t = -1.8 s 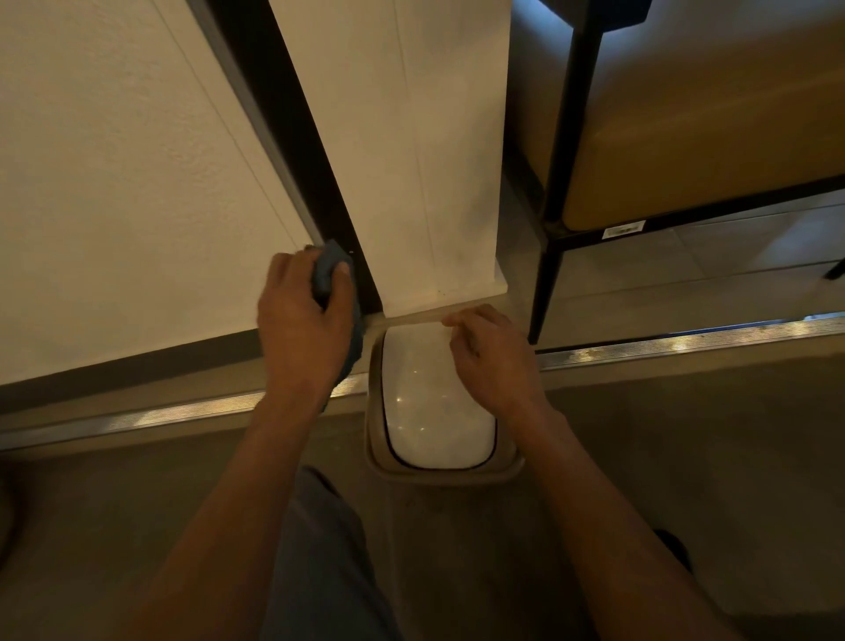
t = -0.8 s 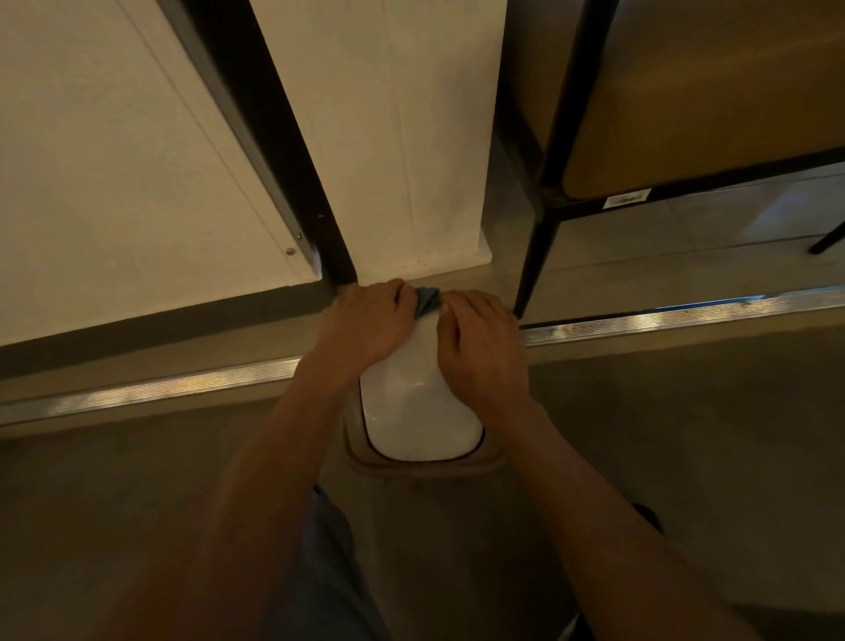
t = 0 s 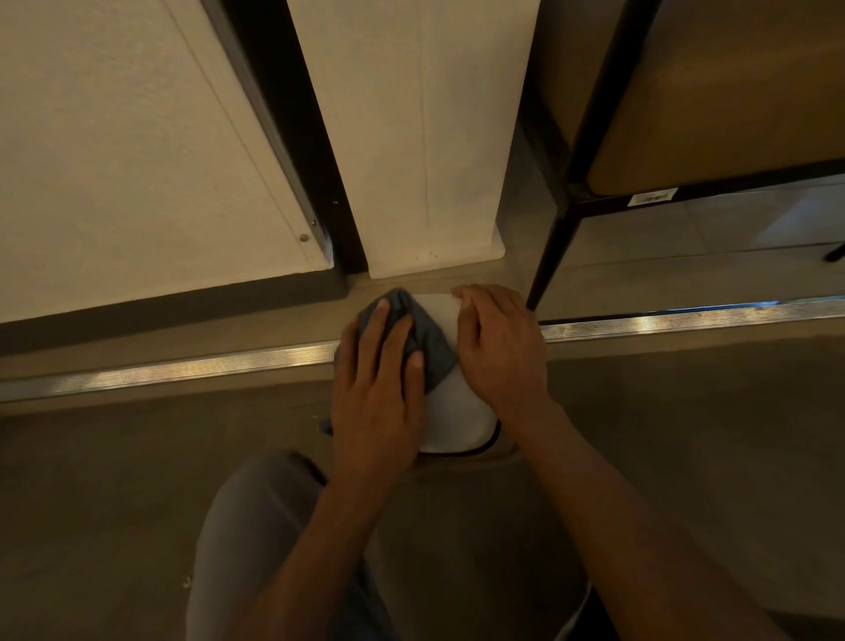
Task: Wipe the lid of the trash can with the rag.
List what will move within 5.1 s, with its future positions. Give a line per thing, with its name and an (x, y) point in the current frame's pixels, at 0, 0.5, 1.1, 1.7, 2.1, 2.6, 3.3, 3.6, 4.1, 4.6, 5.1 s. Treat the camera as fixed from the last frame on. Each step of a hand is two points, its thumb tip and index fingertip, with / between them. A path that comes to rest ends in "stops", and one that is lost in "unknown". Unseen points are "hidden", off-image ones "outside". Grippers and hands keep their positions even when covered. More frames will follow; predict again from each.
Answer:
blue rag: (415, 340) (410, 298) (401, 284) (396, 293) (372, 316) (360, 354) (366, 454) (407, 483) (477, 459) (416, 473) (390, 405)
left hand: (410, 356)/(399, 318) (391, 293)/(393, 287) (388, 282)/(383, 281) (386, 292)/(385, 295) (359, 321)/(359, 318) (359, 359)/(351, 356) (365, 477)/(375, 460) (435, 472)/(392, 489) (482, 452)/(466, 460) (425, 481)/(403, 480) (359, 390)/(351, 390)
right hand: (472, 305)/(462, 293) (473, 306)/(464, 293) (471, 305)/(464, 292) (472, 316)/(469, 302) (430, 313)/(436, 307) (428, 319)/(436, 313) (414, 350)/(409, 313) (414, 346)/(410, 312) (412, 345)/(408, 312) (413, 344)/(409, 311) (414, 337)/(410, 310)

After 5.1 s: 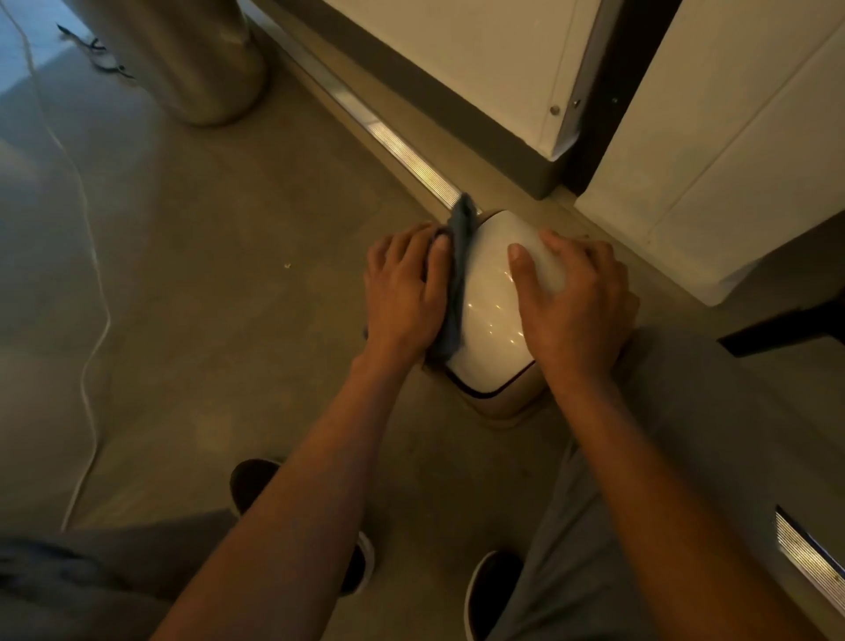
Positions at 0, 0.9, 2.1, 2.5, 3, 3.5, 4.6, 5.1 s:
blue rag: (454, 280) (491, 294) (509, 400) (483, 401) (439, 382) (441, 295) (493, 259) (489, 275)
left hand: (444, 242)/(445, 243) (504, 206)/(505, 202) (488, 428)/(496, 393) (470, 427)/(470, 386) (427, 372)/(432, 341) (431, 262)/(442, 246) (523, 211)/(539, 216) (510, 230)/(531, 221)
right hand: (518, 250)/(547, 234) (525, 244)/(544, 233) (536, 240)/(546, 236) (535, 243)/(543, 238) (538, 242)/(545, 237) (540, 237)/(546, 234) (573, 246)/(564, 262) (576, 248)/(568, 267)

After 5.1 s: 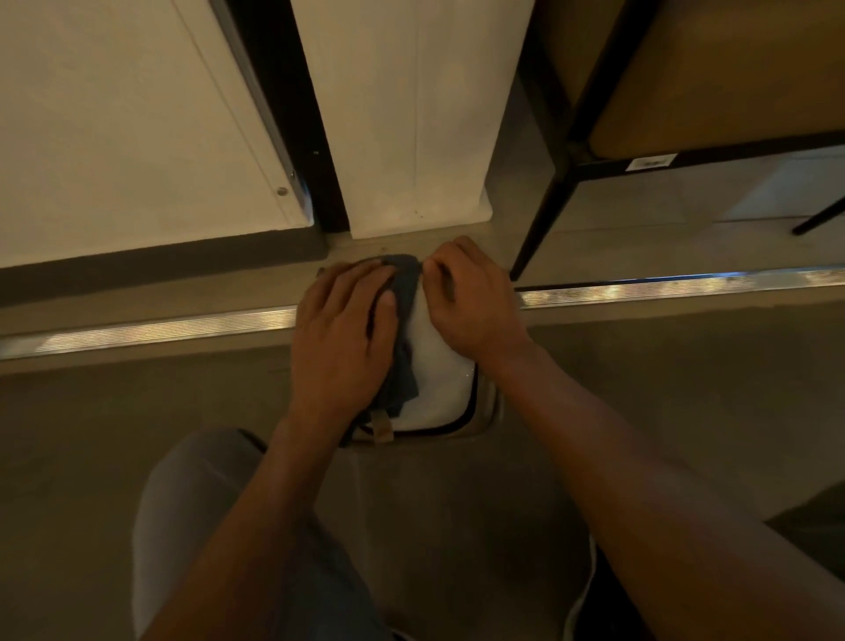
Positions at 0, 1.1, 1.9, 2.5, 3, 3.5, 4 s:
blue rag: (400, 340) (398, 347) (396, 347) (395, 336) (395, 349) (444, 315) (445, 347)
left hand: (383, 296)/(380, 276) (388, 297)/(385, 272) (388, 289)/(383, 266) (501, 289)/(502, 274) (367, 256)/(383, 246) (374, 275)/(379, 266) (370, 274)/(378, 273)
right hand: (434, 263)/(440, 279) (438, 265)/(443, 277) (487, 257)/(477, 276) (544, 268)/(519, 260) (416, 283)/(431, 260) (454, 250)/(439, 255) (476, 312)/(485, 278)

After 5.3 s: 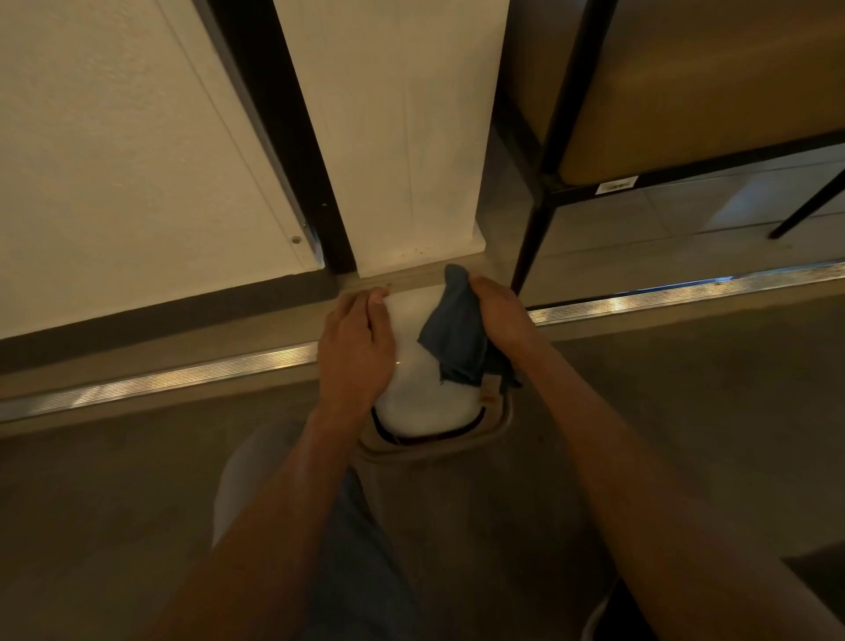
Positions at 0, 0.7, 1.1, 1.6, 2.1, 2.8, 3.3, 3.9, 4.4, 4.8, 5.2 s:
blue rag: (459, 333) (464, 377) (456, 339) (466, 390) (421, 326) (434, 328) (437, 354) (431, 348) (448, 331) (440, 343) (456, 360)
right hand: (471, 272)/(458, 285) (498, 327)/(479, 326) (469, 285)/(462, 279) (460, 370)/(493, 327) (427, 278)/(435, 279) (426, 280)/(433, 284) (446, 324)/(461, 287) (432, 307)/(438, 280) (449, 274)/(452, 285) (444, 304)/(447, 282) (473, 318)/(488, 297)

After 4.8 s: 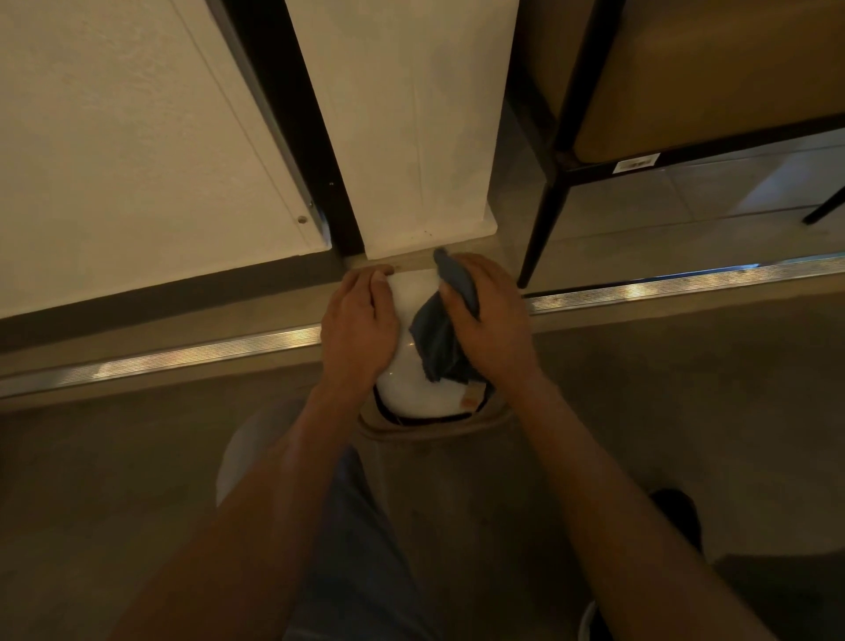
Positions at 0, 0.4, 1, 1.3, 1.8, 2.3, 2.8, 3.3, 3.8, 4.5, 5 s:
blue rag: (442, 326) (458, 344) (438, 322) (447, 340) (423, 329) (449, 314) (439, 331) (468, 313) (496, 351) (484, 369) (447, 309)
left hand: (376, 278)/(385, 278) (376, 279)/(387, 276) (378, 282)/(389, 281) (381, 280)/(391, 278) (374, 280)/(389, 289) (373, 280)/(386, 279) (379, 281)/(390, 287) (385, 287)/(392, 287) stops
right hand: (446, 287)/(451, 264) (476, 301)/(493, 280) (448, 283)/(462, 261) (457, 306)/(480, 269) (395, 278)/(416, 272) (443, 262)/(440, 265) (439, 289)/(447, 273) (475, 260)/(472, 265) (508, 301)/(493, 300) (499, 332)/(517, 307) (435, 249)/(438, 252)

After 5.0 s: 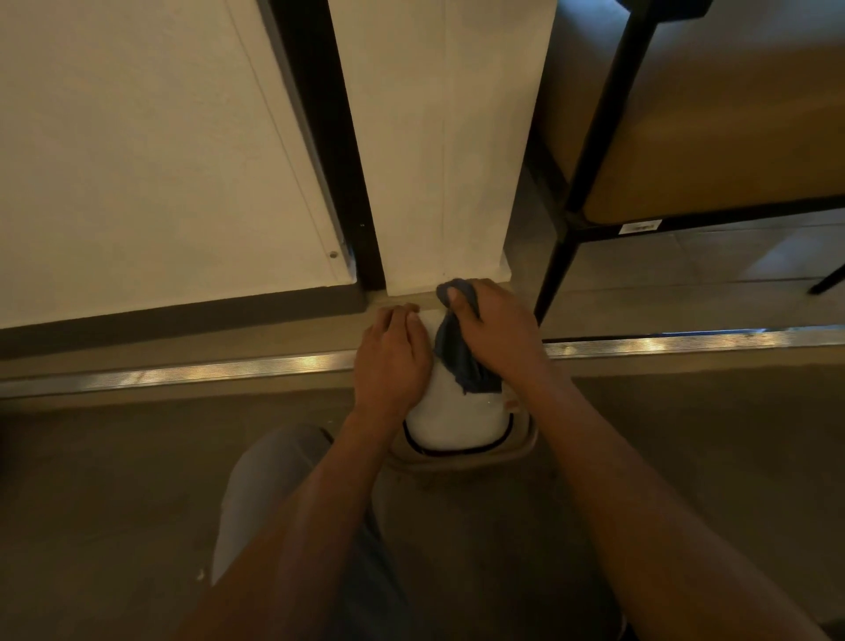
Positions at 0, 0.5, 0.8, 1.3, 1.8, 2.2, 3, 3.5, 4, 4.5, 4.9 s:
blue rag: (461, 344) (491, 299) (495, 310) (426, 293) (361, 273) (408, 285) (406, 345) (421, 361) (411, 360) (417, 353) (395, 411)
left hand: (410, 318)/(415, 315) (426, 288)/(433, 260) (452, 294)/(450, 277) (385, 243)/(398, 240) (315, 215)/(311, 206) (411, 289)/(401, 273) (418, 290)/(419, 320) (417, 338)/(412, 316) (402, 330)/(402, 315) (411, 329)/(409, 311) (365, 374)/(377, 375)
right hand: (454, 288)/(457, 291) (513, 244)/(502, 254) (519, 255)/(501, 261) (455, 255)/(445, 257) (452, 272)/(437, 248) (465, 312)/(457, 303) (475, 311)/(461, 306) (477, 310)/(464, 306) stops

